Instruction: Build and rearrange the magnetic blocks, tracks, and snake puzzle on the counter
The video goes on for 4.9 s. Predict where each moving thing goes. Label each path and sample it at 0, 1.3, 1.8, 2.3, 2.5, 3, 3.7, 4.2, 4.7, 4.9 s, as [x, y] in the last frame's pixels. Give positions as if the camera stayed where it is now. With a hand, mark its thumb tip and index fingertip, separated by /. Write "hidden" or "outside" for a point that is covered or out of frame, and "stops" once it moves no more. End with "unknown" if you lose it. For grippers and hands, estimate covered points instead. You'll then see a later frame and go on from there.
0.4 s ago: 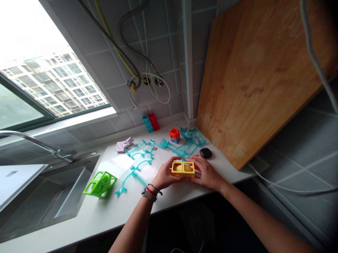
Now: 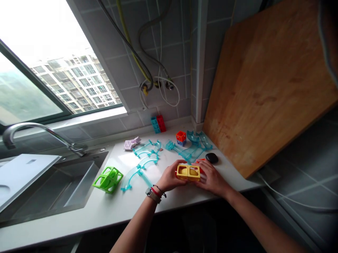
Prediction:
yellow magnetic block box: [188, 171] [188, 176] [191, 182] [195, 189] [194, 186] [194, 186] [193, 180] stops
left hand: [187, 184]/[186, 164] [189, 188]/[186, 171] [189, 187]/[187, 173] [192, 193]/[192, 182] [192, 192]/[190, 176] [191, 192]/[189, 173] [190, 190]/[187, 166] [193, 193]/[188, 165] stops
right hand: [193, 183]/[192, 166] [192, 186]/[193, 165] [193, 186]/[202, 159] [198, 181]/[197, 164] [197, 185]/[198, 166] [198, 186]/[197, 174] [194, 192]/[193, 167] [196, 193]/[194, 177] stops

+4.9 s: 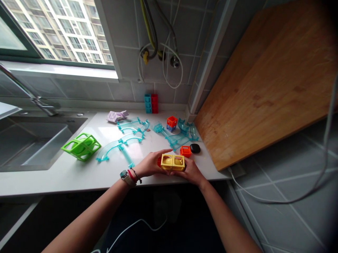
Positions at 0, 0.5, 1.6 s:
left hand: [170, 175]/[173, 151] [164, 174]/[169, 153] [164, 176]/[165, 155]

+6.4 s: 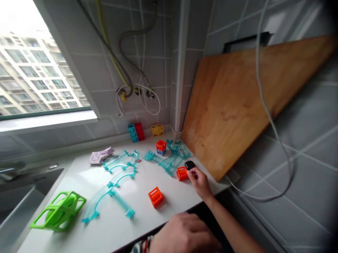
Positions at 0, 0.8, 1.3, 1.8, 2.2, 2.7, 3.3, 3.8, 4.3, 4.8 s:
orange magnetic cube: [156, 197] [156, 197] [164, 194] [169, 190] [165, 189] [158, 186] [163, 189] [162, 189] [161, 191] [157, 195]
orange magnetic cube: [182, 173] [185, 174] [184, 175] [189, 176] [173, 179] [171, 180] [175, 182] [174, 182] [170, 184] [158, 184]
left hand: outside [164, 198]/[161, 183] [167, 201]/[163, 187] [169, 191]/[164, 181] [164, 187]/[160, 181] [164, 191]/[156, 181] [167, 194]/[163, 182] [170, 195]/[162, 182] [169, 193]/[159, 180] [161, 190]/[154, 179]
right hand: [188, 174]/[189, 178] [190, 176]/[188, 173] [186, 181]/[187, 179] [188, 180]/[187, 167] [173, 181]/[174, 171] [170, 183]/[171, 175] [171, 182]/[172, 176] [170, 182]/[173, 180] [175, 177]/[172, 172] [181, 173]/[177, 171]

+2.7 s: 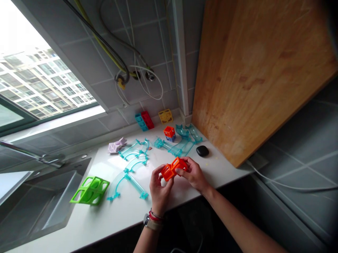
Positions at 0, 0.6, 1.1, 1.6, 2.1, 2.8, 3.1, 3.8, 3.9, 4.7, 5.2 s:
orange magnetic cube: [168, 172] [173, 175] [172, 175] [170, 177] [167, 180] [168, 184] [170, 184] [171, 181] [172, 181] [177, 184] [178, 184]
orange magnetic cube: [180, 167] [183, 168] [183, 168] [178, 171] [166, 171] [166, 173] [167, 175] [174, 177] [175, 179] [180, 181] [180, 182]
orange magnetic cube: [169, 131] [169, 131] [169, 131] [169, 131] [169, 131] [170, 133] [170, 130] [193, 164] [192, 167] [195, 173] [193, 176]
blue magnetic cube: [170, 138] [170, 138] [170, 138] [170, 138] [170, 138] [170, 139] [170, 137] [207, 158] [206, 160] [209, 164] [207, 169]
left hand: [173, 177]/[164, 168] [175, 180]/[170, 169] [179, 180]/[169, 169] [177, 180]/[166, 167] [169, 177]/[161, 166] [164, 176]/[158, 166] [165, 176]/[162, 168] [179, 182]/[172, 171] [180, 184]/[174, 172] [184, 185]/[181, 174] [183, 185]/[181, 175]
right hand: [177, 170]/[179, 161] [178, 168]/[181, 162] [177, 169]/[181, 166] [182, 163]/[181, 158] [189, 159]/[185, 157] [169, 139]/[173, 128] [167, 135]/[173, 129] [205, 164]/[193, 157] [204, 167]/[190, 161] [196, 170]/[196, 167] [194, 175]/[192, 170]

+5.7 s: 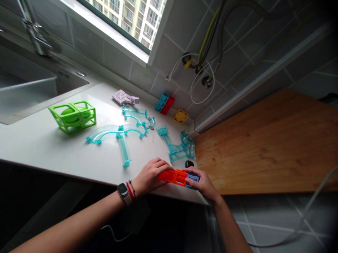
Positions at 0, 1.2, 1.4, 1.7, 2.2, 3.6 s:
orange magnetic cube: [162, 175] hidden hidden hidden [157, 174] [140, 190]
orange magnetic cube: [170, 176] [164, 173] [167, 173] [166, 166] [162, 169] [132, 169]
orange magnetic cube: [181, 178] [175, 174] [179, 175] [177, 167] [170, 165] [119, 140]
blue magnetic cube: [193, 181] [189, 176] [200, 176] [193, 181] [187, 184] [184, 184]
left hand: [170, 179]/[174, 171] [174, 187]/[174, 169] [172, 183]/[172, 167] [170, 176]/[169, 161] [167, 175]/[164, 157] [142, 183]/[133, 152]
right hand: [186, 180]/[183, 173] [182, 186]/[187, 165] [198, 175]/[197, 167] [191, 180]/[192, 174] [182, 181]/[187, 175] [180, 182]/[185, 177]

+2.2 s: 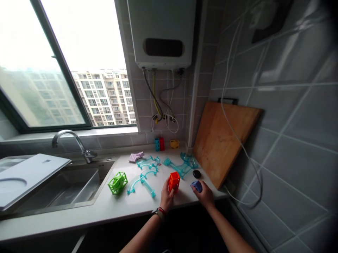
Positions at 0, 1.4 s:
orange magnetic cube: [172, 189] [156, 189]
orange magnetic cube: [173, 184] [149, 182]
orange magnetic cube: [175, 179] [142, 174]
left hand: [177, 185]/[172, 177] [152, 181]/[149, 178]

